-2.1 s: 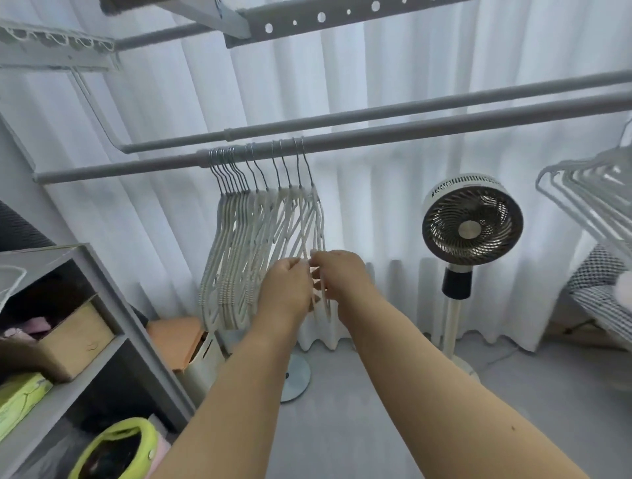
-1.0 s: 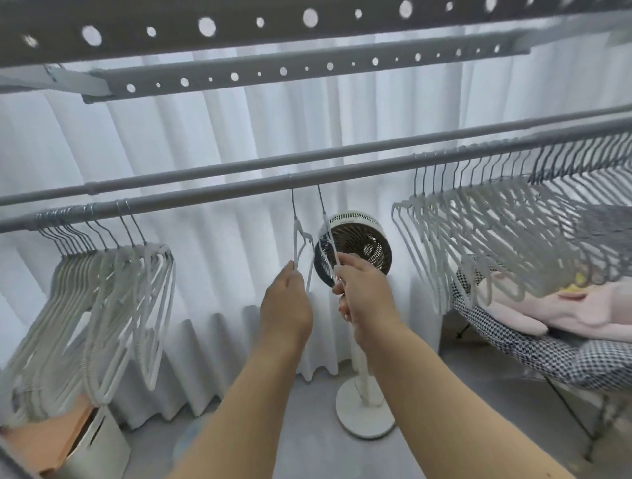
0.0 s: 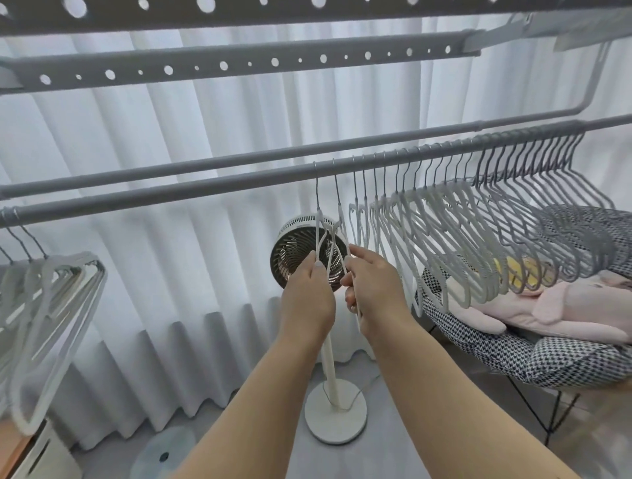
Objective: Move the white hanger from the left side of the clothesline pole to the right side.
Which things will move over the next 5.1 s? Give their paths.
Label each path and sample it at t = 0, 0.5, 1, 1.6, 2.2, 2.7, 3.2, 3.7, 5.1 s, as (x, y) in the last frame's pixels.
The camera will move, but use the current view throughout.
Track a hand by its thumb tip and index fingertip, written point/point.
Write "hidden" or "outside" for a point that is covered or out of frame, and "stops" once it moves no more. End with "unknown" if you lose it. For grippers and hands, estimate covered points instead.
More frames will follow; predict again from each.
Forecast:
white hanger: (322, 242) (328, 240) (331, 240) (331, 242) (334, 248) (347, 248) stops
white hanger: hidden hidden hidden hidden hidden (40, 314) (40, 314) (22, 312) (241, 263)
white hanger: hidden hidden hidden hidden hidden hidden outside outside (202, 267)
left hand: (314, 263)/(316, 247) (328, 259)/(329, 243) (329, 258)/(332, 242) (325, 259)/(339, 277) (314, 262)/(329, 292) (183, 277)/(152, 265) outside outside (183, 301)/(200, 316)
right hand: (348, 261)/(346, 243) (352, 260)/(349, 241) (349, 259)/(347, 241) (347, 260)/(344, 253) (339, 259)/(361, 251) (207, 268)/(241, 244) (8, 328)/(44, 322) outside (232, 282)/(234, 267)

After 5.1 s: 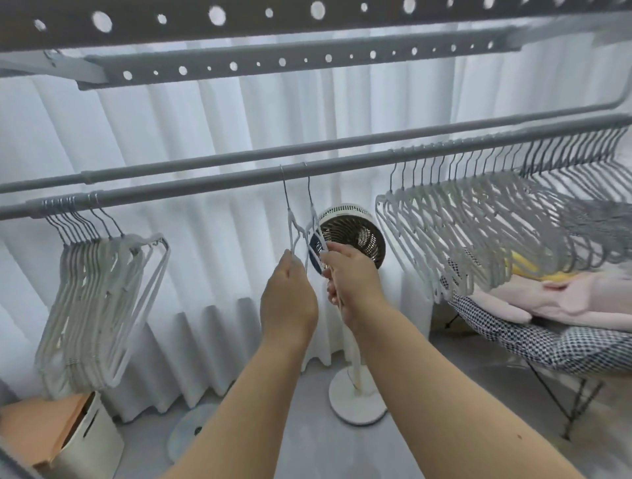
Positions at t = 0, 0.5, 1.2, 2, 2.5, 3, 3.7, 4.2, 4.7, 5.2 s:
white hanger: (319, 240) (371, 231) (389, 227) (388, 223) (392, 225) (391, 232) (391, 232) hidden hidden hidden
white hanger: (295, 240) (353, 230) (372, 226) (374, 226) (372, 228) (374, 244) stops
white hanger: hidden hidden hidden hidden hidden hidden (125, 278) (118, 290) (115, 282) (236, 254)
white hanger: hidden hidden hidden hidden hidden hidden hidden (85, 297) (102, 284) (212, 254)
left hand: (287, 267)/(303, 279) (359, 241)/(353, 232) (382, 238)/(374, 227) (388, 238)/(382, 225) (386, 239)/(389, 251) (367, 246)/(382, 269) (134, 300)/(125, 290) (66, 325)/(82, 316) (108, 309)/(134, 304) (211, 282)/(215, 265)
right hand: (322, 253)/(320, 241) (379, 240)/(377, 230) (399, 238)/(396, 226) (398, 239)/(395, 227) (403, 234)/(401, 239) (400, 224)/(407, 213) (169, 288)/(170, 292) (94, 330)/(106, 340) (115, 313)/(116, 331) (245, 278)/(242, 298)

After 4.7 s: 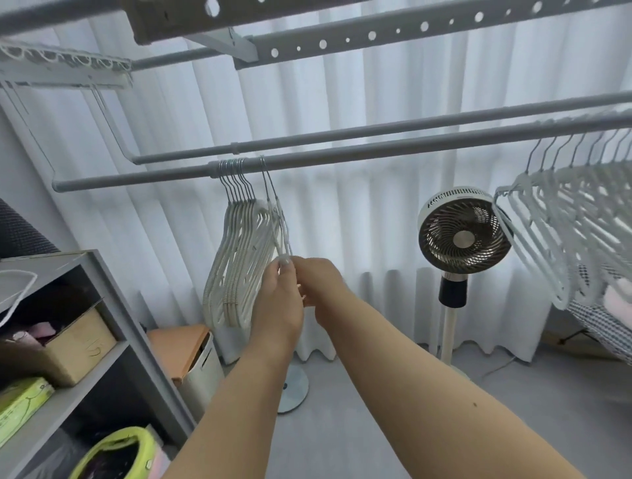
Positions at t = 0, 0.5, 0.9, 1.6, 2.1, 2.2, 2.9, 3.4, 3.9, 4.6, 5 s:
white hanger: (284, 235) (388, 221) (479, 213) (534, 206) (534, 204) (533, 205) (530, 208) (533, 210) (542, 208) (537, 224) (537, 224)
white hanger: (276, 235) (365, 220) (451, 211) (507, 205) (507, 205) (509, 205) (506, 208) (499, 212) (497, 214) (500, 229) (500, 229)
left hand: (284, 257)/(295, 257) (371, 244)/(367, 231) (457, 230)/(453, 220) (522, 219)/(511, 208) (529, 220)/(519, 209) (537, 222)/(526, 212) (548, 226)/(529, 222) (519, 231)/(542, 257) (511, 230)/(523, 263) (445, 231)/(428, 252) (345, 239)/(340, 258)
right hand: (281, 262)/(283, 278) (398, 246)/(391, 265) (494, 240)/(486, 255) (559, 224)/(540, 214) (563, 224)/(546, 213) (561, 224)/(544, 213) (549, 224)/(533, 220) (558, 229)/(552, 260) (584, 209)/(592, 252) (481, 210)/(467, 243) (366, 229)/(361, 261)

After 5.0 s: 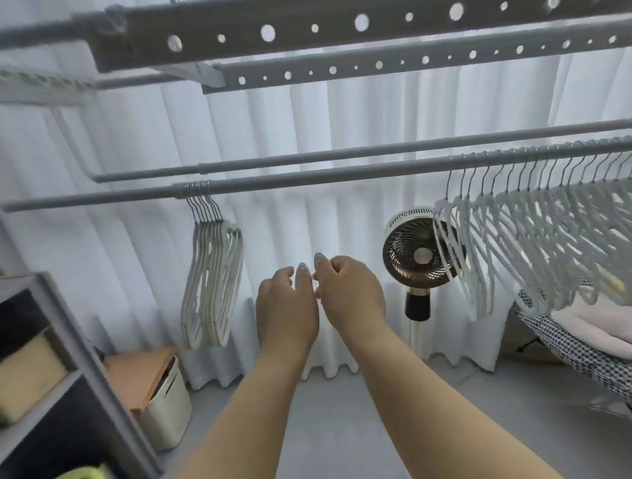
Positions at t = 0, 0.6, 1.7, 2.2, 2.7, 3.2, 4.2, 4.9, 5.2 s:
white hanger: hidden (215, 262) (244, 252) (309, 247) (371, 239) (410, 234) (445, 231) stops
white hanger: hidden hidden (238, 253) (278, 248) (345, 240) (383, 235) (420, 233) stops
left hand: (300, 261)/(300, 278) (198, 282)/(215, 300) (238, 276)/(254, 284) (282, 261)/(284, 251) (344, 259)/(349, 245) (387, 247)/(394, 245) (422, 243)/(439, 233) (423, 244)/(428, 233) (424, 245)/(435, 245)
right hand: (321, 250)/(318, 281) (232, 285)/(236, 303) (252, 271)/(246, 286) (309, 271)/(312, 251) (372, 261)/(372, 242) (410, 256)/(409, 239) (441, 250)/(442, 234) stops

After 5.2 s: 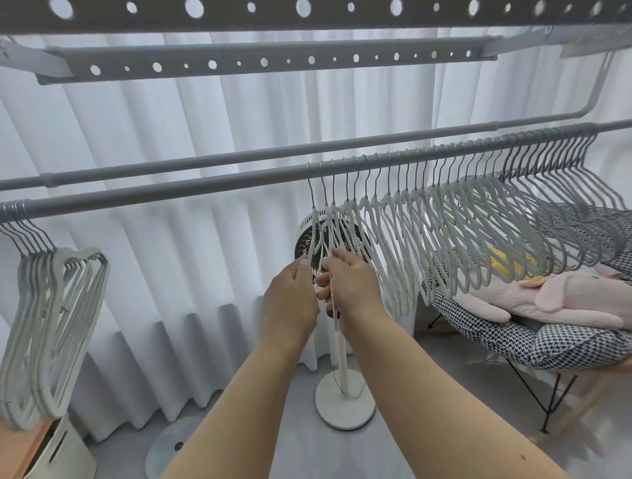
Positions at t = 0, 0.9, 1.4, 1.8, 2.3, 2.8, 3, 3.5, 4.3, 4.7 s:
white hanger: (315, 242) (321, 255) (321, 255) (321, 255) (321, 255) (321, 255) (321, 255) (321, 255) (321, 255) hidden
white hanger: hidden hidden (55, 316) (55, 316) (36, 306) (60, 299) (88, 294) (182, 273) (277, 252) (297, 249)
white hanger: hidden hidden hidden hidden (18, 310) (38, 306) (61, 297) (159, 273) (260, 251) (281, 249)
left hand: (303, 259)/(317, 256) (276, 266)/(282, 278) (136, 302)/(123, 291) outside/(0, 378) outside (19, 347)/(46, 350) (25, 334)/(66, 345) (129, 306)/(139, 279) (242, 273)/(248, 254) (267, 266)/(273, 249)
right hand: (325, 264)/(329, 245) (305, 243)/(320, 227) (164, 285)/(177, 277) (22, 354)/(37, 370) (8, 356)/(18, 367) (72, 329)/(69, 337) (101, 318)/(95, 320) (187, 294)/(187, 279) (292, 268)/(287, 256) (311, 262)/(307, 250)

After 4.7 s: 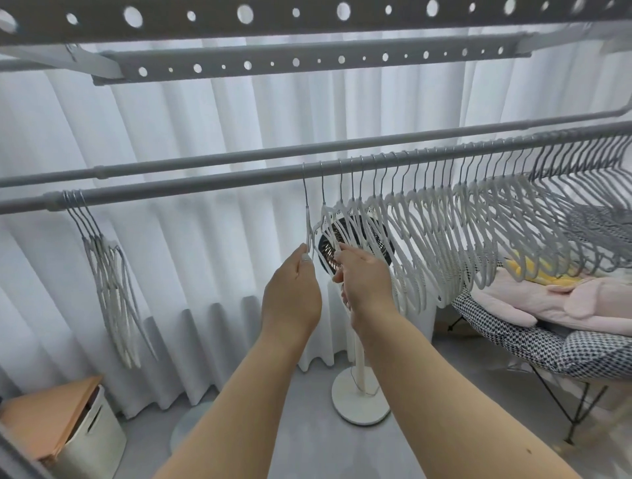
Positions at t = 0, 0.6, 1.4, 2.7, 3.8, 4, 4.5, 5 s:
white hanger: (326, 240) (331, 238) (335, 237) (314, 261) hidden hidden hidden hidden
white hanger: (309, 240) (315, 238) (318, 242) (319, 260) stops
white hanger: hidden hidden (114, 288) (114, 288) (99, 282) (98, 284) (109, 275) (195, 260)
white hanger: hidden hidden hidden (115, 277) (115, 277) (106, 281) (121, 273) (198, 257)
left hand: (300, 253)/(304, 238) (309, 252)/(313, 238) (310, 259)/(321, 284) (90, 303)/(101, 306) outside/(29, 323) (24, 334)/(36, 321) (73, 305)/(97, 294) (152, 287)/(175, 276)
right hand: (339, 252)/(335, 241) (344, 252)/(340, 240) (331, 252)/(333, 247) (113, 305)/(121, 319) (59, 320)/(55, 331) (46, 319)/(44, 331) (104, 303)/(117, 286) (196, 284)/(200, 269)

